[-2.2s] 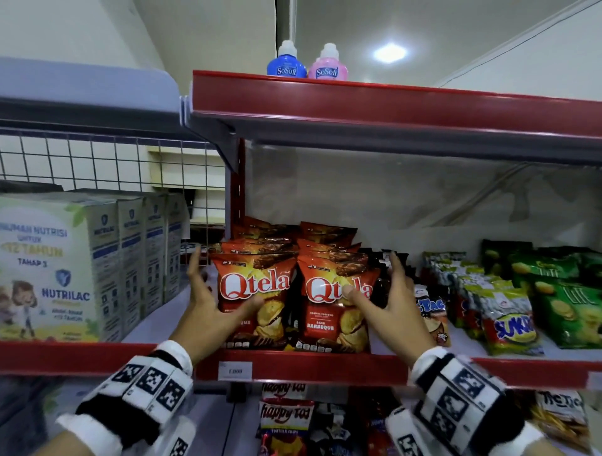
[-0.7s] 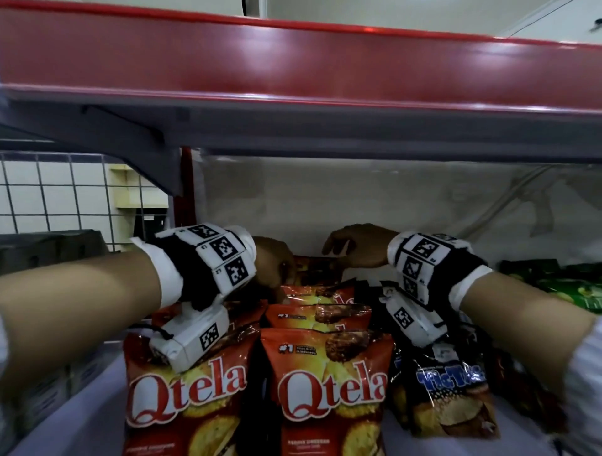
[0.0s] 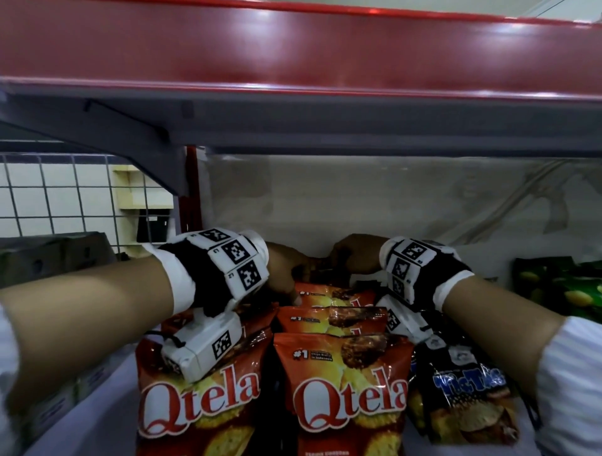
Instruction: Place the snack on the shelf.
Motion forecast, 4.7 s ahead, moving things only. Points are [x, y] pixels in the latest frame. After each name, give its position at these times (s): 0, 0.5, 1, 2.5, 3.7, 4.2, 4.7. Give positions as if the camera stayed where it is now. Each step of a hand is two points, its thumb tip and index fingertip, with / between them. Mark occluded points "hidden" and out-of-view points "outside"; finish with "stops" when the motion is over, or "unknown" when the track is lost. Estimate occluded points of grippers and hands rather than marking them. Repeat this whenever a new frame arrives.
red Qtela chip bag: [200, 404] [200, 404] [200, 426] [230, 405] [205, 411] [198, 420] [198, 420]
red Qtela chip bag: [345, 404] [345, 404] [342, 411] [354, 420] [333, 410] [337, 404] [337, 404]
black Tic Tac snack packet: [468, 395] [468, 395] [468, 395] [468, 395] [468, 395] [468, 395] [512, 380]
left hand: [303, 300]/[306, 279] [293, 297]/[284, 289] [243, 358]/[250, 314] [211, 438]/[172, 319] outside/[131, 367] outside [503, 366]/[436, 356]
right hand: [343, 260]/[334, 262] [343, 261]/[339, 257] [350, 363]/[310, 306] [226, 291]/[218, 280] outside/[329, 353] [500, 387]/[512, 339] [526, 375]/[512, 358]

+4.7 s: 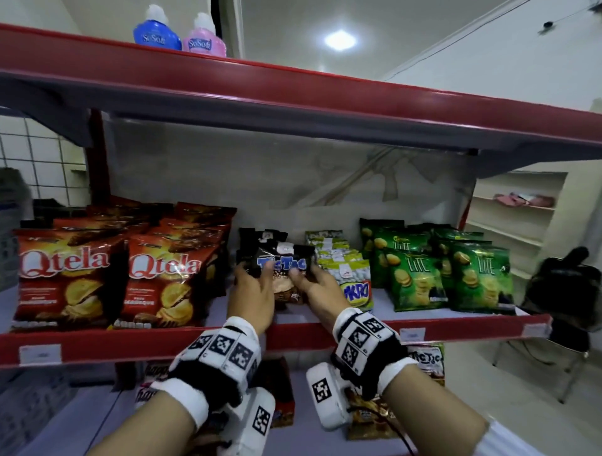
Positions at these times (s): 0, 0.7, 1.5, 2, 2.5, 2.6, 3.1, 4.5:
black Tic Tac snack packet: [282, 275] [267, 289] stops
green Chitato Lite chip bag: [417, 280] [417, 280] [415, 278] [407, 272] [406, 270] [405, 270] [410, 273] [414, 300]
green Chitato Lite chip bag: [483, 278] [483, 278] [483, 278] [477, 276] [470, 275] [468, 273] [472, 274] [480, 303]
left hand: [268, 262]/[246, 263] [250, 292]/[237, 273] [405, 283]/[390, 266] [406, 277]/[380, 259] [408, 282]/[375, 258] [414, 285]/[376, 261] [422, 288]/[376, 256] outside
right hand: [288, 271]/[289, 264] [273, 288]/[288, 276] [433, 271]/[432, 259] [480, 297]/[513, 263] [473, 295]/[499, 261] [470, 295]/[495, 261] [473, 292]/[507, 258] outside

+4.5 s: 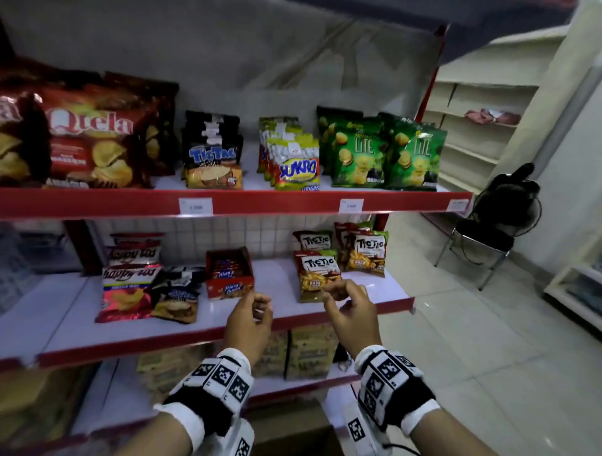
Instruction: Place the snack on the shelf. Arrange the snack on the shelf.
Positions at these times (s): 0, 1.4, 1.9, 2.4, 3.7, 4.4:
brown cardboard popcorn box: [292, 433] outside outside outside outside outside
left hand: [269, 303]/[271, 298] outside unknown
right hand: [326, 292]/[326, 290] outside unknown

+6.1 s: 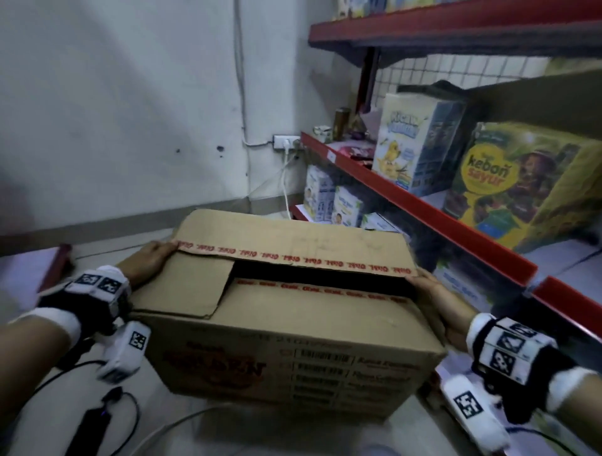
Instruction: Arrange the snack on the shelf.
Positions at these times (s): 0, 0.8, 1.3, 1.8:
brown cardboard popcorn box: [287, 315] [220, 234] [201, 212] [201, 210]

